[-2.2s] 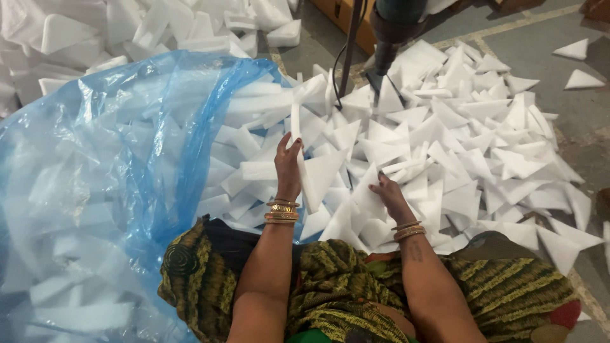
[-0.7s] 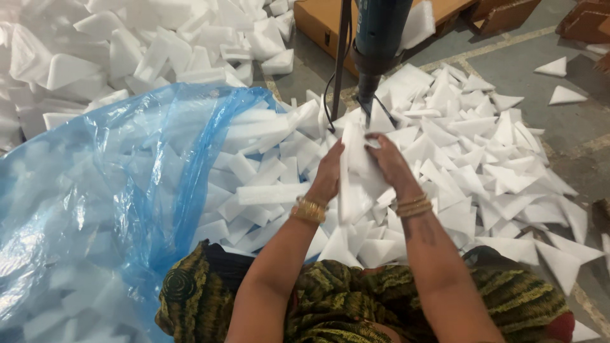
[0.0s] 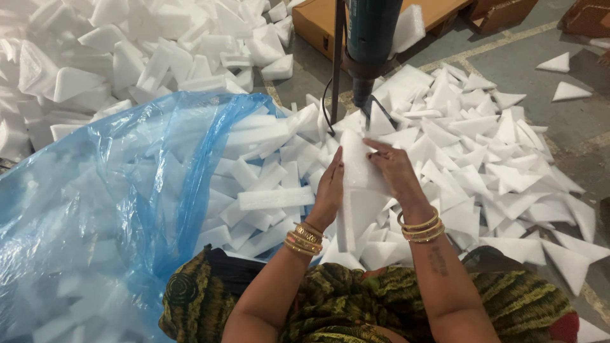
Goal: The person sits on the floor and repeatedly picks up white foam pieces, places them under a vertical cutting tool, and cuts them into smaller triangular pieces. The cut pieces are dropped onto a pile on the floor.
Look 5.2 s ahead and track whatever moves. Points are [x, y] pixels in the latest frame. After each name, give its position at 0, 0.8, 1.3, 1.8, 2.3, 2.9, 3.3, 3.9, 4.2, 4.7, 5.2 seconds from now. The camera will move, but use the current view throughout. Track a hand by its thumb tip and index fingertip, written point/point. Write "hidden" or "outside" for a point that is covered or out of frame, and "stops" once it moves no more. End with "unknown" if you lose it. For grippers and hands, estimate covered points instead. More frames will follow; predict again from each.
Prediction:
white foam strip with attached triangle: [356, 198] [347, 210] [339, 200] [351, 194] [349, 203] [346, 201] [347, 155] [346, 164] [344, 195] [351, 209] [356, 212]
white foam triangle: [362, 167] [354, 183] [361, 170] [368, 169] hidden hidden hidden hidden hidden hidden hidden
left hand: [341, 166]/[342, 149] [332, 183]/[336, 168] [331, 185]/[348, 183] [340, 195]/[327, 165] [345, 200]/[339, 170] [344, 193]/[340, 166] [342, 145]/[340, 119] [343, 155]/[340, 130] [342, 185]/[340, 158] [350, 198]/[347, 170] [354, 203]/[354, 175]
right hand: [371, 157]/[364, 142] [387, 159]/[374, 149] [384, 169]/[373, 155] [384, 160]/[380, 151] [362, 170]/[353, 162] [373, 165]/[352, 162] [401, 121]/[351, 119] [391, 138]/[354, 128] [373, 173]/[352, 155] [380, 187]/[359, 165] [383, 184]/[368, 158]

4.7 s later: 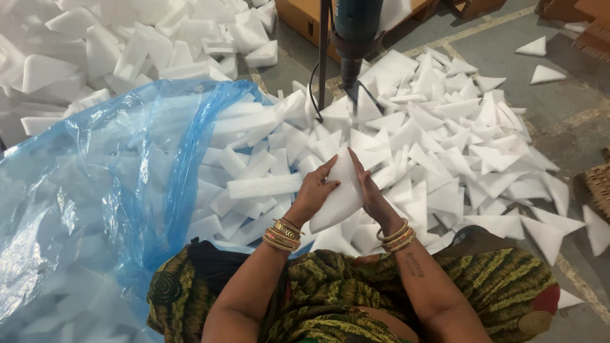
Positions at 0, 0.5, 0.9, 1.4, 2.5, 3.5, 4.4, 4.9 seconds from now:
white foam strip with attached triangle: [340, 193] [345, 197] [350, 202] [330, 173] [336, 180] [338, 180] [336, 147] [325, 180]
left hand: [340, 183]/[336, 155] [344, 188]/[343, 161] [353, 196]/[355, 167] [323, 168]/[316, 138] [331, 181]/[326, 146] [337, 183]/[332, 148] [336, 155]/[330, 121] [330, 185]/[321, 147]
right hand: [368, 170]/[347, 150] [372, 166]/[356, 142] [386, 159]/[364, 136] [360, 163]/[339, 154] [359, 164]/[351, 147] [363, 155]/[346, 145] [355, 128]/[343, 115] [340, 160]/[332, 142]

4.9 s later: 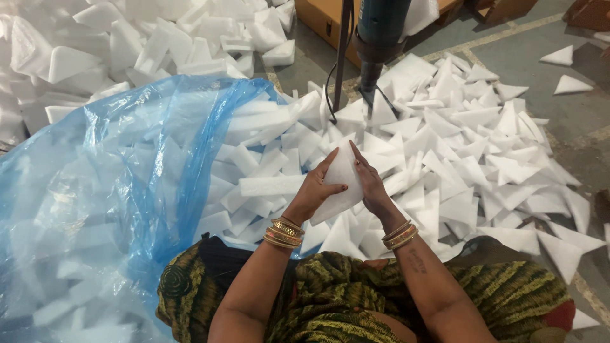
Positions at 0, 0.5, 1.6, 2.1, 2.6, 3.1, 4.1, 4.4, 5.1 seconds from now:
white foam strip with attached triangle: [341, 183] [348, 187] [349, 185] [356, 153] [334, 204] hidden hidden hidden hidden
left hand: [346, 189]/[339, 149] [351, 193]/[345, 152] [353, 191]/[345, 144] [364, 158]/[361, 117] [341, 204]/[349, 171] [116, 1]/outside [331, 235]/[323, 213] [325, 241]/[313, 214] [340, 225]/[322, 215]
right hand: [357, 164]/[349, 145] [367, 164]/[360, 140] [371, 153]/[363, 146] [379, 123]/[374, 116] [359, 174]/[353, 171] [363, 178]/[359, 176] [373, 242]/[370, 222] [371, 235]/[371, 223] [364, 208]/[366, 199]

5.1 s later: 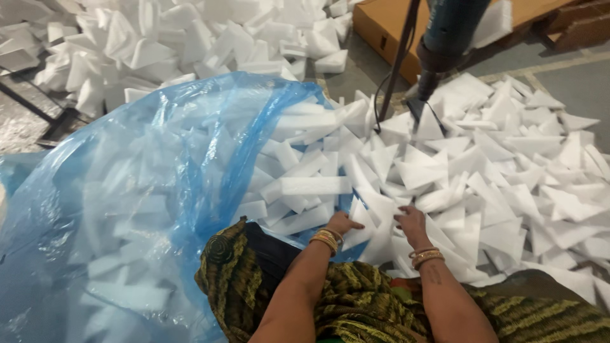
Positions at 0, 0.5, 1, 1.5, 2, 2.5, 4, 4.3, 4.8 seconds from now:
white foam strip: hidden hidden hidden hidden [337, 191] [340, 167] [355, 183] [355, 188] [351, 187]
long flat white foam strip: [315, 186] [315, 186] [315, 186] [318, 183] [296, 176] stops
left hand: [366, 228]/[350, 216] [365, 198]/[356, 180] [357, 204]/[352, 183] [307, 192]/[301, 175] [335, 213]/[324, 197] [342, 198]/[327, 179] [352, 172]/[351, 170] stops
right hand: [393, 214]/[397, 206] [409, 191]/[415, 185] [413, 189]/[418, 184] [415, 192]/[420, 189] [416, 192]/[424, 189] [406, 187]/[415, 181] [382, 189]/[386, 169] [390, 185]/[390, 172] [393, 188]/[388, 182]

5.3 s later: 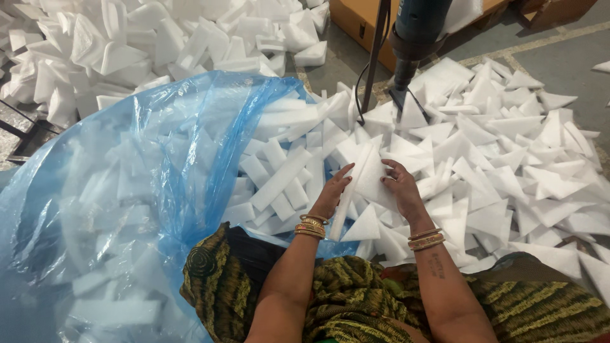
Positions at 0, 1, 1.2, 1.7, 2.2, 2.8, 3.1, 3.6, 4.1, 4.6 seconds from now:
white foam strip: [351, 191] [369, 174] [377, 145] [374, 155] [355, 190] [352, 194] [352, 194] [337, 167] [305, 176] [314, 177]
white foam triangle: [373, 181] [390, 159] [398, 130] [397, 143] [378, 173] [377, 180] [377, 181] [354, 177] [330, 190] [338, 198]
left hand: [350, 180]/[355, 166] [363, 158]/[372, 142] [371, 127]/[381, 119] [373, 138]/[376, 128] [364, 177]/[358, 157] [362, 184]/[357, 161] [362, 185]/[357, 162] [328, 163]/[330, 155] [303, 159]/[303, 149] [315, 161]/[310, 153]
right hand: [381, 180]/[382, 161] [396, 155]/[396, 136] [406, 125]/[403, 110] [405, 140]/[402, 123] [383, 168]/[382, 152] [378, 173]/[379, 156] [379, 173]/[379, 158] [360, 185]/[362, 171] [350, 192]/[353, 177] [360, 244]/[357, 217]

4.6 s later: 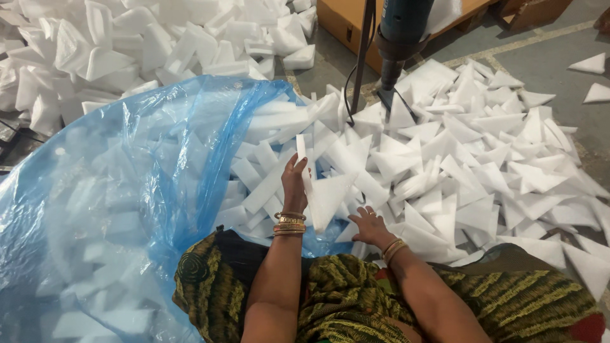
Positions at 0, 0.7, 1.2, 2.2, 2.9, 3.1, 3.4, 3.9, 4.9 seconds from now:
white foam strip: [306, 175] [315, 184] [322, 191] [337, 205] [341, 201] [341, 202] [342, 202] [342, 201] [367, 143]
white foam triangle: [330, 196] [332, 204] [336, 209] [353, 214] [356, 215] [356, 215] [358, 215] [358, 216] [384, 161]
white foam triangle: hidden hidden [376, 157] [353, 180] [360, 179] [360, 180] [361, 179] [361, 179] [386, 125]
left hand: [306, 160]/[301, 153] [315, 163]/[309, 156] [325, 169]/[318, 160] [342, 179]/[338, 163] [347, 172]/[343, 157] [346, 172]/[344, 157] [346, 172]/[345, 158] [343, 169]/[345, 158] [361, 108]/[366, 95]
right hand: [353, 241]/[349, 215] [380, 191]/[386, 181] [382, 161]/[384, 152] [354, 182]/[359, 170] [363, 174]/[363, 161] [364, 174]/[363, 161] [364, 174]/[363, 159] [364, 173]/[364, 159] [391, 115]/[389, 104]

